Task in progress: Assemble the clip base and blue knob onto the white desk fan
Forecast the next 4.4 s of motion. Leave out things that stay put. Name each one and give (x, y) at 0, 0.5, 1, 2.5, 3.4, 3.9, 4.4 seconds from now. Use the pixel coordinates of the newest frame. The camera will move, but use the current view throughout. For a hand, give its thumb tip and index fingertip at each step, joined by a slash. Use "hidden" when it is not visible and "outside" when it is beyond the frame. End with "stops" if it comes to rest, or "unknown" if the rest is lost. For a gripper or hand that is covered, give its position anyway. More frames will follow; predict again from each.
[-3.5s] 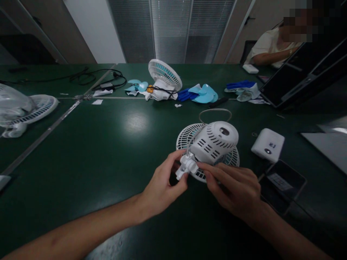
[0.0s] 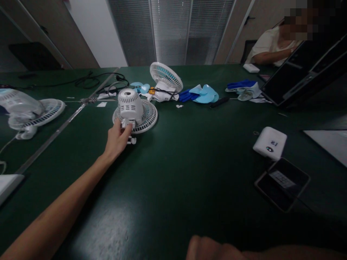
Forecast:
white desk fan head: (134, 112) (176, 128) (195, 138) (195, 137) stops
white clip base bracket: hidden hidden (173, 178) (178, 159) (180, 163) (186, 166) (185, 165)
white knob screw: (133, 141) (164, 166) (180, 177) (198, 162) (187, 158) (195, 162) (194, 162)
left hand: (131, 125)/(129, 122) (170, 148)/(169, 145) (178, 162)/(181, 160) (188, 160)/(182, 153) (184, 170)/(184, 154) (189, 178)/(187, 155) (188, 177)/(186, 155)

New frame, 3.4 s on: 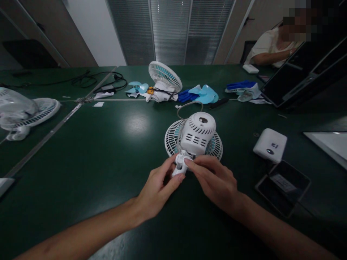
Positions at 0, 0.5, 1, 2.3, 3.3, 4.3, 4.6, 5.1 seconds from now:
white clip base bracket: (179, 166) (186, 169) stops
white knob screw: (187, 162) (195, 166) stops
left hand: (183, 175)/(183, 156) (188, 183)/(186, 158) stops
right hand: (197, 168)/(187, 162) (196, 163)/(202, 171) (198, 166)/(199, 169) (203, 168)/(199, 163) (202, 169)/(197, 165) (203, 168)/(198, 163) stops

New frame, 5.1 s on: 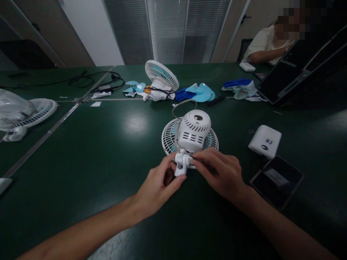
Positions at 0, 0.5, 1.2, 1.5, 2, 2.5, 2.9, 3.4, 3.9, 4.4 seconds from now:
white desk fan head: (192, 135) (192, 134) (192, 134) (191, 135) (164, 123) (94, 106) (92, 105) (91, 105) (102, 108) (161, 122)
white clip base bracket: (181, 165) (181, 164) (181, 164) (173, 160) (135, 130) (72, 120) (72, 118) (91, 127) (107, 135) (152, 156)
white knob screw: (189, 160) (189, 160) (189, 160) (180, 158) hidden hidden hidden (92, 131) (115, 132) (154, 167)
left hand: (183, 177)/(181, 155) (184, 177)/(181, 156) (183, 177)/(182, 155) (177, 170)/(179, 146) (145, 132)/(142, 126) (87, 119)/(76, 113) (84, 118)/(74, 109) (84, 118)/(67, 115) (103, 122)/(99, 120) (155, 140)/(154, 139)
right hand: (195, 162)/(195, 159) (195, 162)/(195, 160) (197, 163)/(193, 159) (195, 162)/(192, 160) (199, 163)/(199, 163) (196, 159)/(202, 164) (201, 148)/(204, 153) (195, 157)/(200, 159) (196, 155)/(195, 158) (196, 156)/(204, 175)

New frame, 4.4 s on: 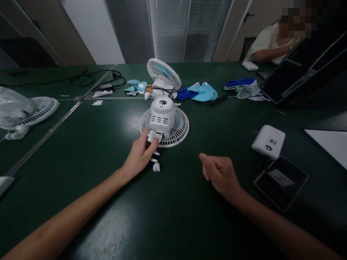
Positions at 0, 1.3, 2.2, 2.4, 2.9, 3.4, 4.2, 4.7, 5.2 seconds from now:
white desk fan head: (164, 121) (191, 132) stops
white clip base bracket: (155, 156) (174, 186) (177, 166) (179, 161) (176, 156) stops
white knob screw: (156, 167) (193, 177) (204, 154) (202, 156) (194, 156) (190, 152) (185, 152) stops
left hand: (158, 140)/(157, 138) (176, 191)/(185, 180) (184, 169)/(179, 158) (185, 164)/(178, 157) (179, 162)/(177, 151) (180, 165)/(179, 149) stops
right hand: (200, 157)/(208, 175) (201, 185)/(190, 185) (202, 160)/(203, 149) (200, 163)/(203, 152) (197, 161)/(192, 150) (196, 160)/(187, 152) (189, 160)/(183, 156) (186, 155)/(189, 156) (195, 155)/(188, 151)

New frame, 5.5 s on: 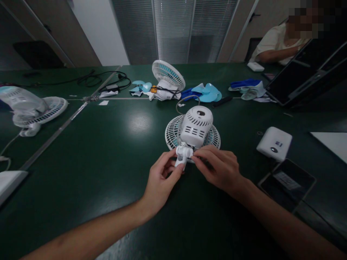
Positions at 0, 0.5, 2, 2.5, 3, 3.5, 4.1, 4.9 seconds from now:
white desk fan head: (195, 131) (195, 130) (194, 139) stops
right hand: (195, 159)/(194, 156) (194, 157)/(191, 152) (192, 161)/(192, 157) (194, 162)/(194, 159) (195, 162)/(190, 153) (194, 161)/(185, 152) (191, 158)/(193, 155) (191, 159)/(190, 154)

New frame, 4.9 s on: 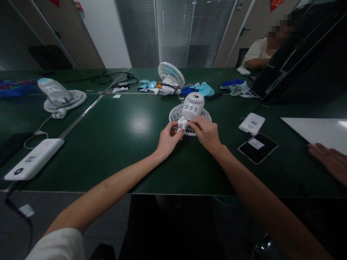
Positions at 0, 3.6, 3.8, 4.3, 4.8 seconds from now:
white desk fan head: (191, 112) (158, 111) (134, 106) (100, 97) (98, 99)
white clip base bracket: (181, 126) (137, 120) (111, 111) (88, 108) (86, 108)
white knob screw: (187, 123) (140, 118) (113, 108) (105, 116) (97, 124)
left hand: (184, 130)/(182, 125) (143, 119)/(143, 114) (119, 110)/(113, 104) (97, 107)/(90, 103) (97, 110)/(86, 111)
right hand: (190, 125)/(188, 123) (177, 130)/(172, 122) (185, 129)/(180, 127) (189, 130)/(183, 126) (194, 128)/(189, 127)

